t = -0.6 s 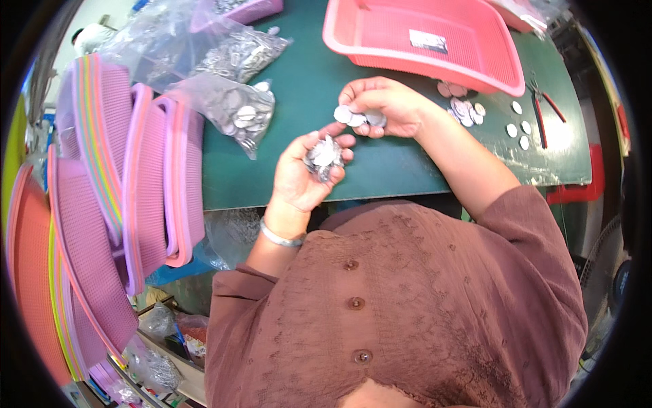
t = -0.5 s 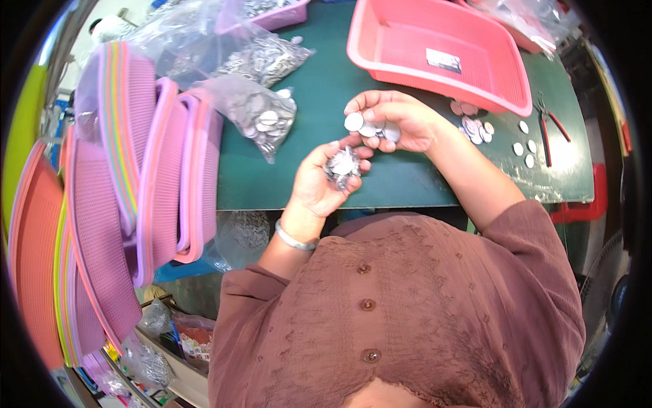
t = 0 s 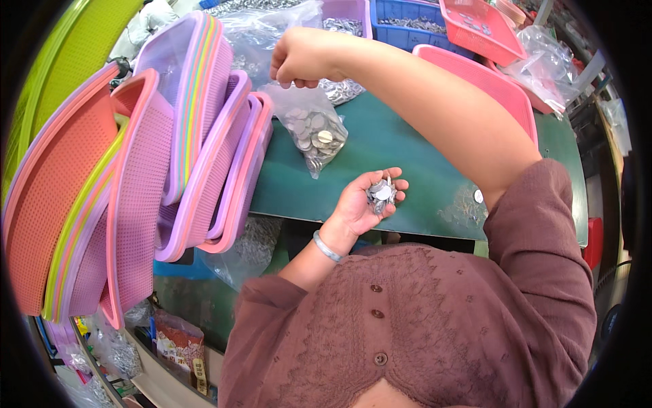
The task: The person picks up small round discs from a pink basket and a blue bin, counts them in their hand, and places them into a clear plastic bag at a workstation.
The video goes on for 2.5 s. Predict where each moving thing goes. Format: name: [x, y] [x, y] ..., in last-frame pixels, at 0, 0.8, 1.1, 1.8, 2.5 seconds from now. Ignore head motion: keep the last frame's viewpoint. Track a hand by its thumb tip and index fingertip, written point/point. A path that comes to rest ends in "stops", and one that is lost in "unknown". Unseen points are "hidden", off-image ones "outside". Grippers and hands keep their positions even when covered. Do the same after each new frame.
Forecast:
clear plastic bag of round discs: [313, 130] [313, 130] [312, 129] [329, 125] [327, 124]
left hand: [378, 172]/[398, 172] [381, 172]/[399, 173] [380, 171]/[399, 172] [379, 173]/[398, 172] [367, 162]/[391, 154]
right hand: [286, 82]/[282, 80] [290, 101]/[293, 95] [273, 119]/[287, 97] [310, 104]/[324, 99] [408, 164]/[404, 158]

